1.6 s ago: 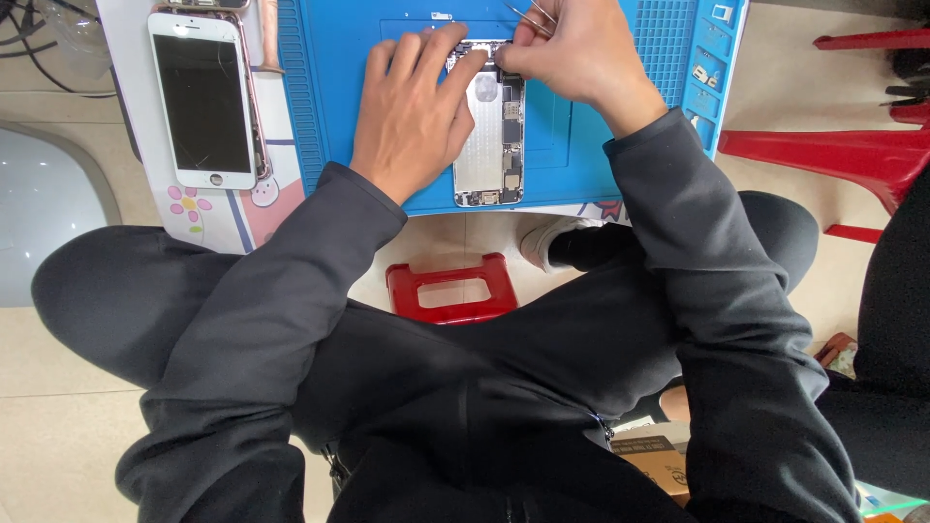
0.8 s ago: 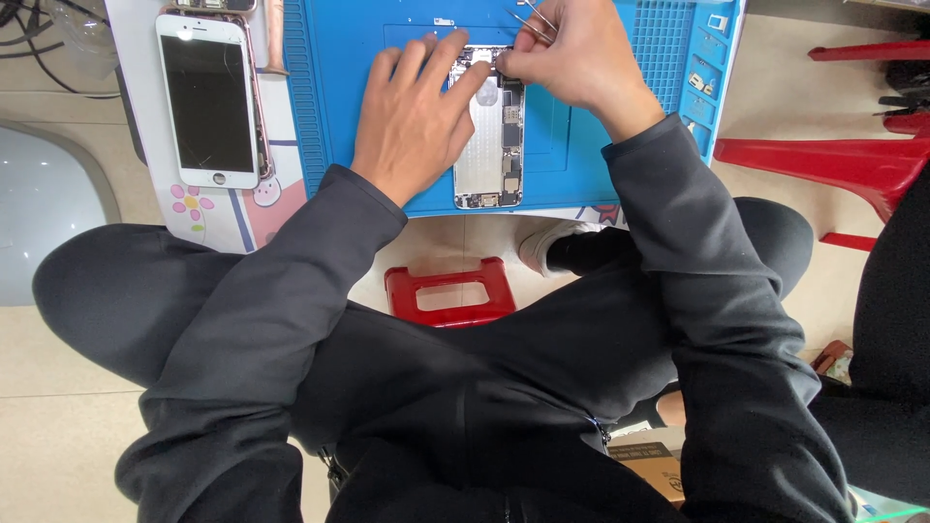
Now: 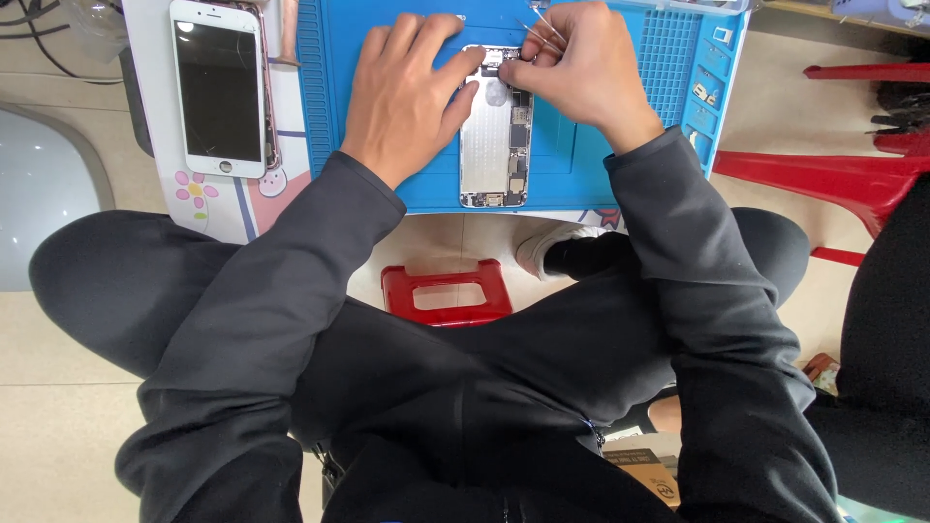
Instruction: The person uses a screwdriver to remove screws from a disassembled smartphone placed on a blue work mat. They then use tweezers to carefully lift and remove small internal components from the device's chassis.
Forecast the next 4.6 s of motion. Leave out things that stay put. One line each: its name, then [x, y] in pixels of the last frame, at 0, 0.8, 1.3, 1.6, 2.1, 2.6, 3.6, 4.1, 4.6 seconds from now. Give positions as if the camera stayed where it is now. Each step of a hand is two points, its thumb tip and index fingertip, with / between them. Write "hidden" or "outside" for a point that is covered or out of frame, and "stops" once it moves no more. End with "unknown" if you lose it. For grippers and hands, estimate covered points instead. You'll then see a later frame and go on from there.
curved metal tweezers: [549, 32] [549, 37] [521, 37] [520, 35] [522, 35] [521, 34] [520, 31] [538, 40] [507, 64]
left hand: [473, 77]/[478, 51] [467, 61]/[465, 59] [468, 60]/[463, 58] [468, 63]/[459, 57] [465, 83]/[469, 61] [461, 86]/[467, 61] [462, 87]/[470, 68] [458, 89]/[466, 66] [460, 82]/[466, 54]
right hand: [506, 68]/[538, 66] [506, 68]/[534, 65] [487, 43]/[490, 55] [483, 46]/[487, 53] [483, 46]/[489, 51] [484, 45]/[490, 53] [484, 45]/[491, 57] [502, 44]/[503, 54] [493, 68]/[501, 80]

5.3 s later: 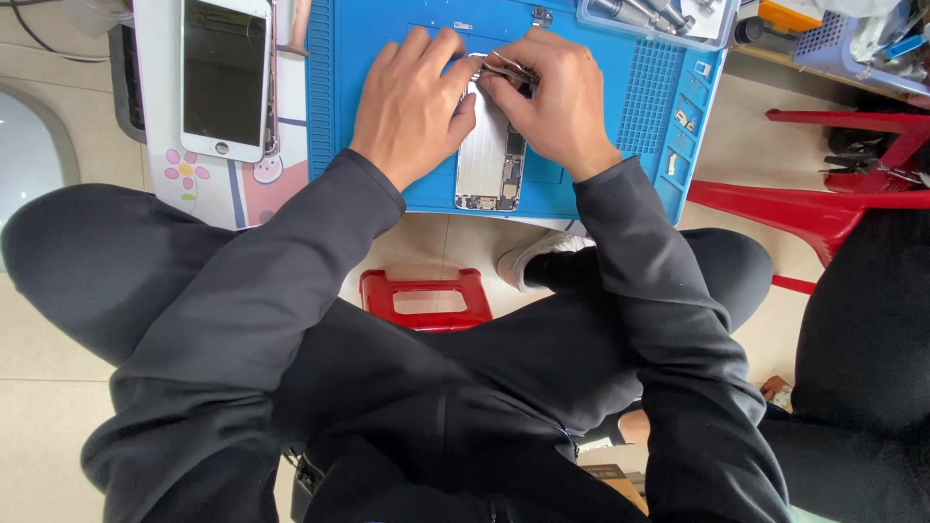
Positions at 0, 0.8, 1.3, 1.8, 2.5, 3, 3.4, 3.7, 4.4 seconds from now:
curved metal tweezers: [509, 71] [525, 63] [610, 102] [534, 87] [521, 86] [524, 84] [527, 83] [519, 81] [520, 77]
left hand: [468, 91]/[470, 60] [470, 83]/[468, 62] [465, 92]/[485, 66] [468, 89]/[488, 67] [473, 89]/[486, 63] [469, 89]/[485, 65] stops
right hand: [489, 74]/[489, 71] [507, 66]/[508, 66] [588, 100]/[598, 80] [521, 87]/[515, 74] [518, 87]/[507, 78] [519, 87]/[508, 77] stops

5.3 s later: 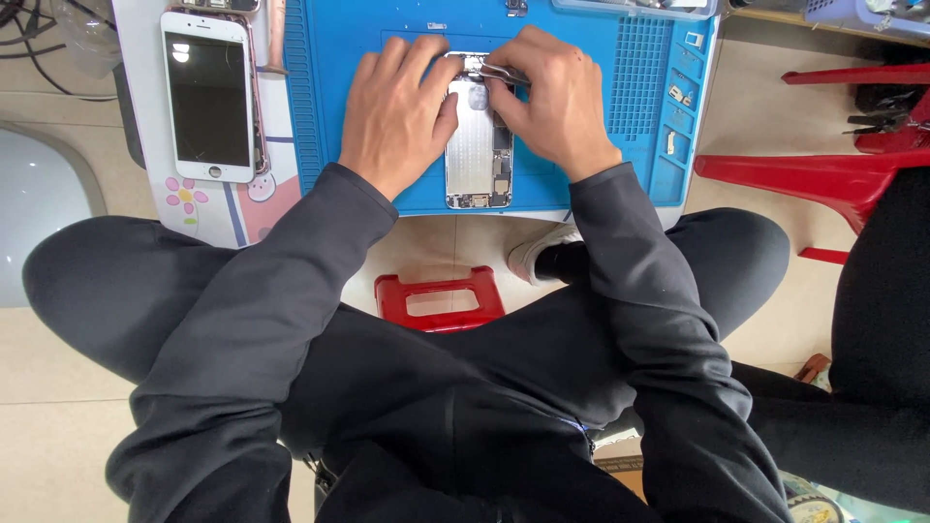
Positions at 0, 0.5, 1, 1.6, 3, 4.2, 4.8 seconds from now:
curved metal tweezers: [498, 73] [495, 75] [490, 70] [517, 60] [484, 119] stops
left hand: [450, 90]/[453, 67] [451, 76]/[451, 55] [451, 71]/[445, 61] [456, 64]/[453, 63] [466, 52]/[477, 47] [458, 58]/[464, 64] [454, 63]/[462, 69]
right hand: [495, 74]/[489, 69] [488, 78]/[487, 71] [473, 70]/[464, 74] [493, 65]/[488, 68] [489, 114]/[482, 77] [485, 117]/[479, 77] [480, 119]/[482, 75]

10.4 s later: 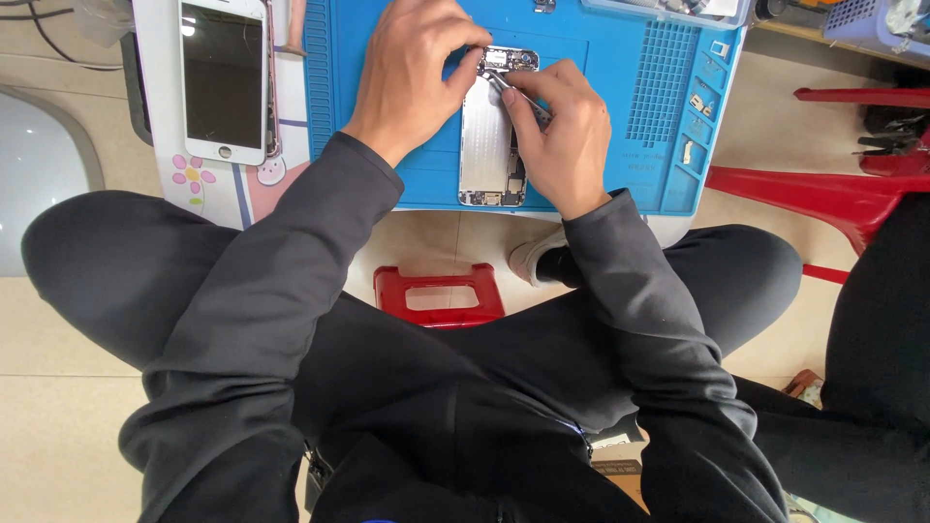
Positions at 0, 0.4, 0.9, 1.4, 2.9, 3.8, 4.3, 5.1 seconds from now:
curved metal tweezers: [516, 93] [520, 94] [520, 96] [520, 95] [520, 40] stops
left hand: [482, 46]/[483, 43] [479, 46]/[482, 45] [475, 51]/[475, 51] [477, 50]/[470, 55] [476, 51]/[466, 51] [481, 124]/[479, 81] [481, 122]/[485, 73] [476, 120]/[484, 72]
right hand: [512, 90]/[505, 79] [514, 90]/[507, 83] [513, 94]/[508, 84] [513, 92]/[507, 80] [494, 55]/[504, 52] stops

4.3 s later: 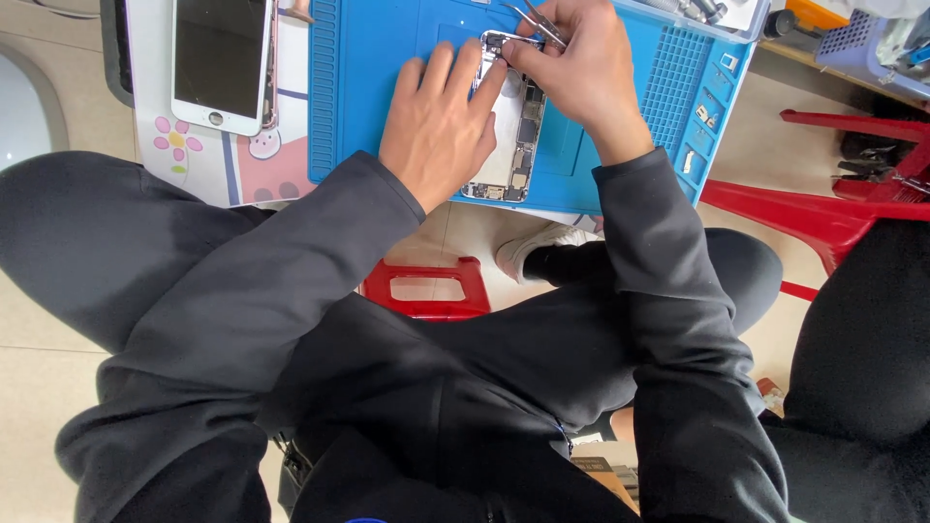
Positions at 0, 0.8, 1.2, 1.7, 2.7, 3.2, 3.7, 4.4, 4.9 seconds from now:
left hand: [490, 111]/[500, 59] [485, 108]/[499, 58] [484, 108]/[496, 62] [485, 110]/[497, 60] [486, 111]/[496, 59] [487, 112]/[495, 59] [487, 112]/[494, 44] [484, 96]/[484, 39] [481, 94]/[483, 40]

